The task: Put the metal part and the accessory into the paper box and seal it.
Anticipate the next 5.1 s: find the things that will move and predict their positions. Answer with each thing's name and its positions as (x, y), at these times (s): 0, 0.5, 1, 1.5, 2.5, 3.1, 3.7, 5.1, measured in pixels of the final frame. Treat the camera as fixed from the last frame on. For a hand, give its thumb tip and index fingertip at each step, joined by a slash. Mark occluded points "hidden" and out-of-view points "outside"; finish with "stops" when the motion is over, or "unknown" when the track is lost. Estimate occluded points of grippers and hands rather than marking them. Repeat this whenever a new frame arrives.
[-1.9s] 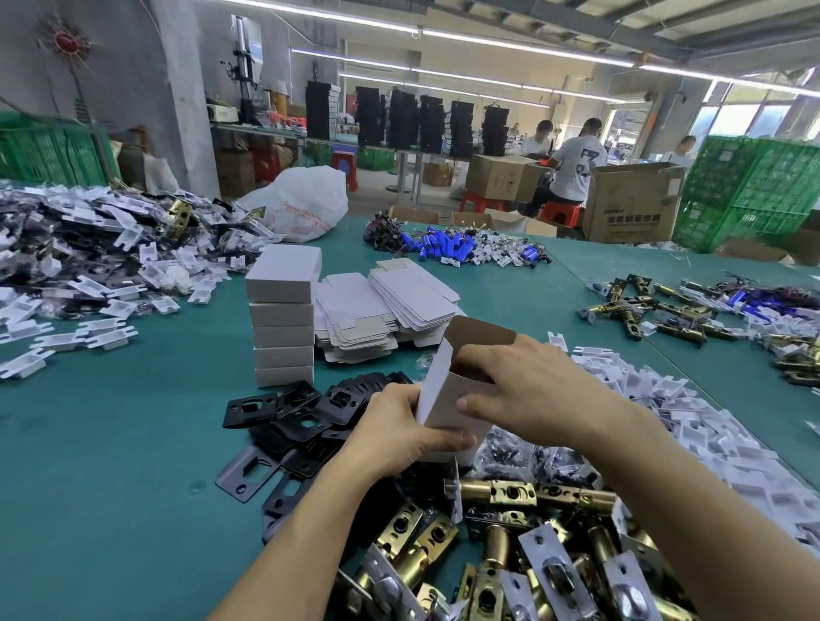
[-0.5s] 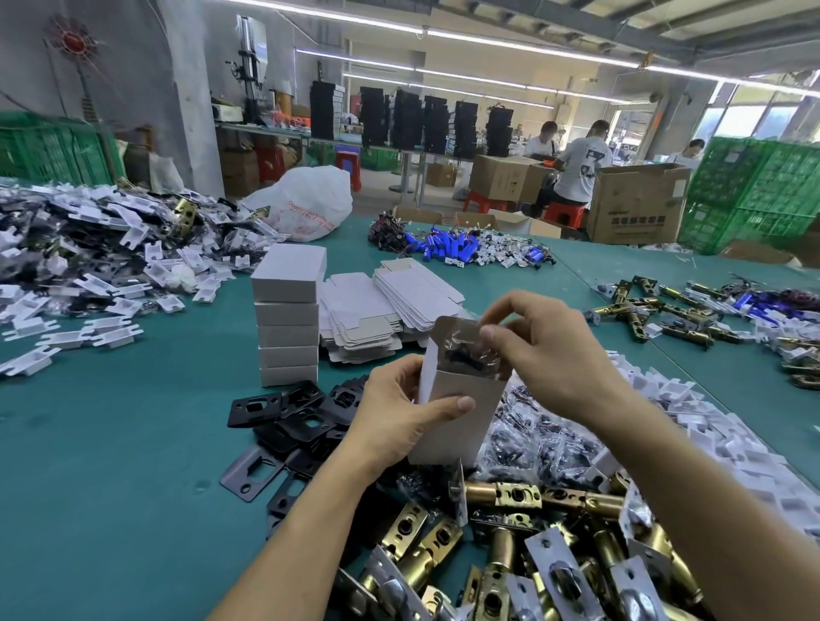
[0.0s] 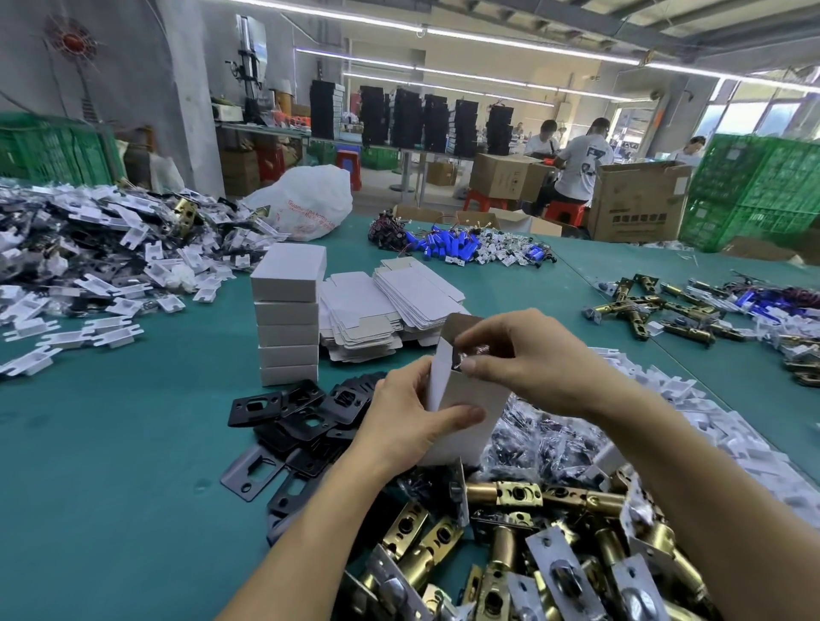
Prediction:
white paper box: (464, 399) (465, 400) (461, 404) (460, 403) (457, 410) (459, 410) (456, 412) (454, 414)
left hand: (486, 412)/(467, 377) (481, 419)/(466, 389) (484, 414)/(466, 386) (478, 390)/(434, 337) (472, 382)/(460, 374) (470, 376)/(458, 382) (460, 365)/(427, 365) (467, 373)/(443, 367)
right hand: (459, 361)/(450, 343) (468, 360)/(462, 371) (438, 390)/(470, 400) (499, 365)/(497, 341) (484, 381)/(463, 368) (484, 364)/(476, 345) (477, 367)/(473, 359) (473, 376)/(465, 368)

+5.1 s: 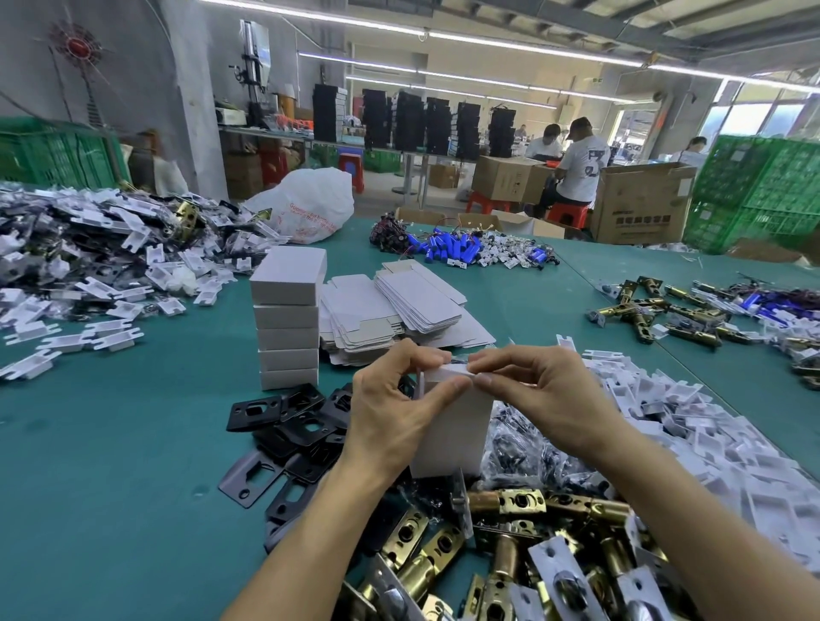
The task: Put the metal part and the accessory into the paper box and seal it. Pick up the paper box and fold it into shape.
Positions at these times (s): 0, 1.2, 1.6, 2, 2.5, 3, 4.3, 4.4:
white paper box: (455, 420) (464, 377) (480, 354) (459, 348) (459, 363) (383, 278) (308, 251) (309, 251)
left hand: (469, 377)/(444, 372) (472, 368)/(450, 323) (485, 378)/(464, 379) (445, 330)/(445, 363) (440, 359)/(442, 389) (406, 304)/(406, 323) (335, 277)/(287, 239) (334, 276)/(290, 240)
right hand: (475, 381)/(467, 372) (501, 355)/(496, 330) (509, 322)/(500, 305) (492, 339)/(491, 339) (500, 348)/(492, 348) (498, 399)/(493, 376) (509, 436)/(496, 427) (509, 436)/(496, 427)

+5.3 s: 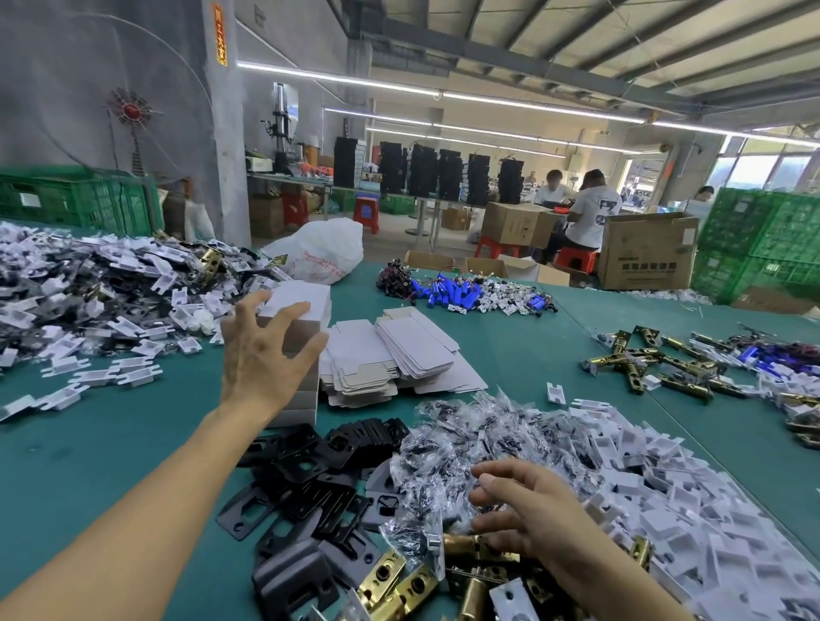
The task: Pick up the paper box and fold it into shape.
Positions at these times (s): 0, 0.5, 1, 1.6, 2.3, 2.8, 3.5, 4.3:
left hand: (323, 337)/(303, 312) (328, 343)/(310, 312) (300, 335)/(304, 307) (320, 334)/(295, 308) (336, 331)/(290, 303) (326, 320)/(294, 297) (394, 384)/(396, 367) (370, 376)/(357, 374)
right hand: (478, 485)/(469, 477) (476, 482)/(467, 477) (472, 483)/(464, 477) (470, 484)/(461, 479) (470, 487)/(461, 481) (470, 486)/(462, 481) (436, 512)/(436, 498) (440, 504)/(441, 508)

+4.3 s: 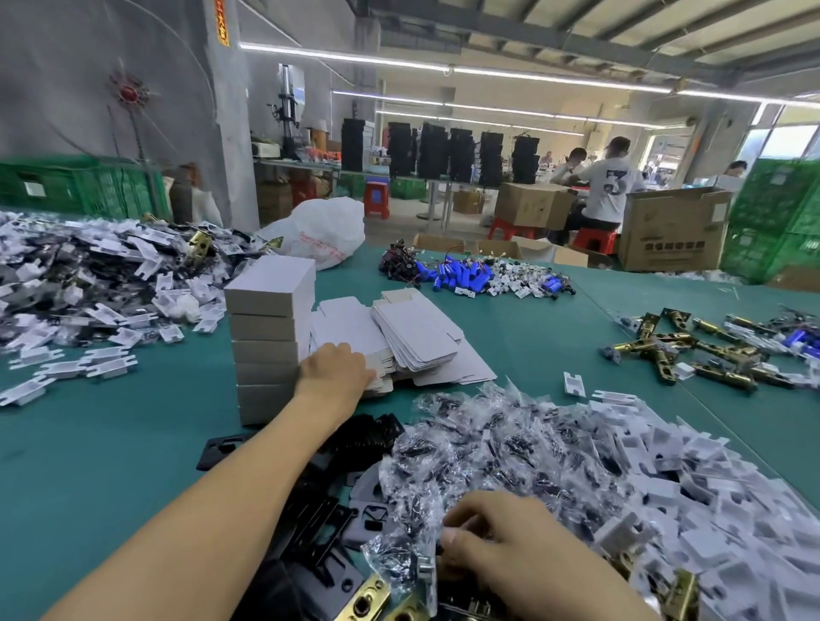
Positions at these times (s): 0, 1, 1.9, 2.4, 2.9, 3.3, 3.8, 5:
white folding paper box: (346, 328) (344, 328) (389, 381) (475, 420) (408, 417) (408, 426) (405, 422) (424, 436)
left hand: (363, 365)/(350, 364) (341, 372)/(356, 364) (420, 401)/(426, 403) (502, 478)/(461, 476) (432, 378)/(431, 399) (447, 386)/(460, 422) (444, 391)/(409, 385) (426, 377)/(455, 365)
right hand: (434, 521)/(436, 523) (429, 521)/(438, 523) (462, 439)/(451, 485) (511, 451)/(516, 469) (461, 466)/(467, 489) (458, 467)/(413, 430) (454, 496)/(420, 415) (447, 450)/(457, 363)

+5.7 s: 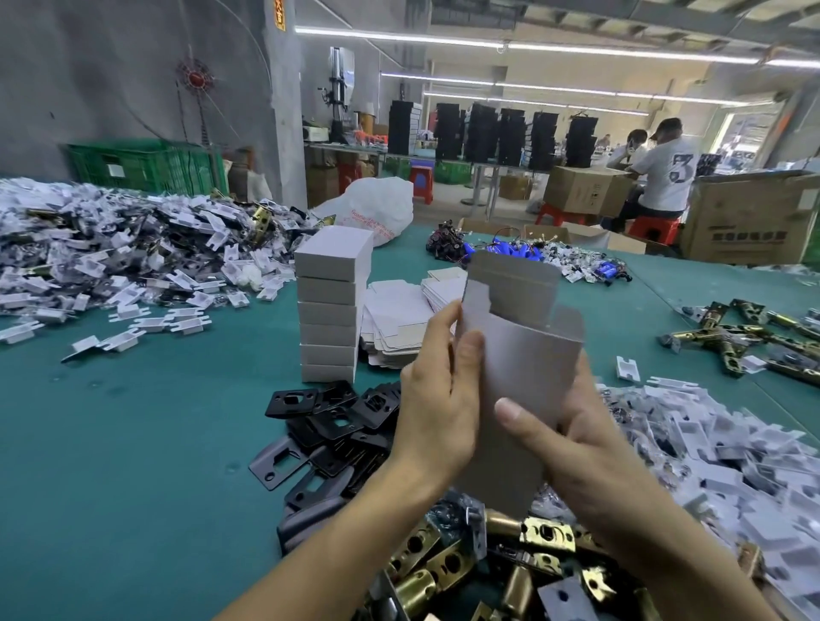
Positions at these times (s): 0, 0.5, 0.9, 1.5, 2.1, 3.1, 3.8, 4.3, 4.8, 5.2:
white folding paper box: (516, 378) (520, 407) (522, 414) (515, 432) (513, 445) (507, 446) (517, 460) (515, 461) (511, 462) (531, 430)
left hand: (471, 327)/(478, 304) (524, 350)/(521, 338) (527, 352)/(515, 332) (515, 351)/(514, 344) (502, 355)/(507, 373) (493, 357)/(501, 341) (515, 367)/(514, 356) (509, 368)/(511, 350) (505, 370)/(509, 356) (575, 470)/(525, 329)
right hand: (499, 409)/(520, 332) (534, 383)/(548, 305) (533, 373)/(586, 290) (550, 391)/(536, 380) (562, 389)/(588, 306) (558, 388)/(547, 379) (534, 378)/(552, 397) (526, 383)/(536, 384) (537, 406)/(541, 396) (545, 385)/(557, 378)

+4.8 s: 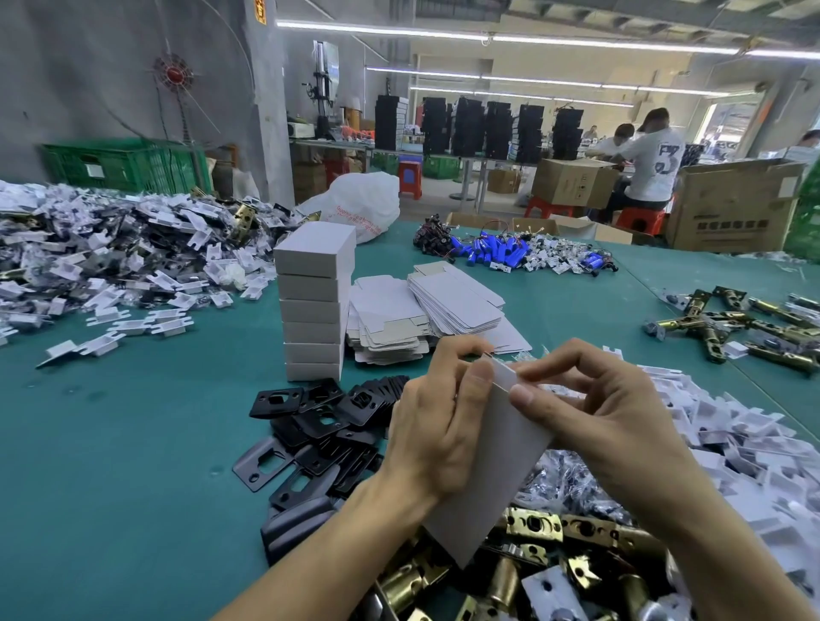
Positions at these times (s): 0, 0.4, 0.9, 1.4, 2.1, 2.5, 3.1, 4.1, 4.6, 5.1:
white folding paper box: (493, 455) (514, 422) (506, 399) (508, 406) (502, 406) (494, 398) (499, 378) (456, 361) (477, 358) (493, 370)
left hand: (486, 363)/(491, 348) (558, 460)/(507, 321) (549, 429)/(487, 310) (553, 436)/(493, 314) (554, 422)/(506, 340) (545, 417)/(503, 340) (548, 415)/(499, 317) (461, 302)/(484, 326) (534, 382)/(528, 353) (516, 364)/(518, 353)
right hand: (517, 398)/(521, 387) (527, 376)/(539, 369) (548, 376)/(525, 345) (555, 389)/(544, 357) (536, 394)/(524, 362) (512, 384)/(501, 349) (503, 396)/(506, 344) (468, 414)/(478, 377) (456, 430)/(502, 356) (512, 396)/(500, 355)

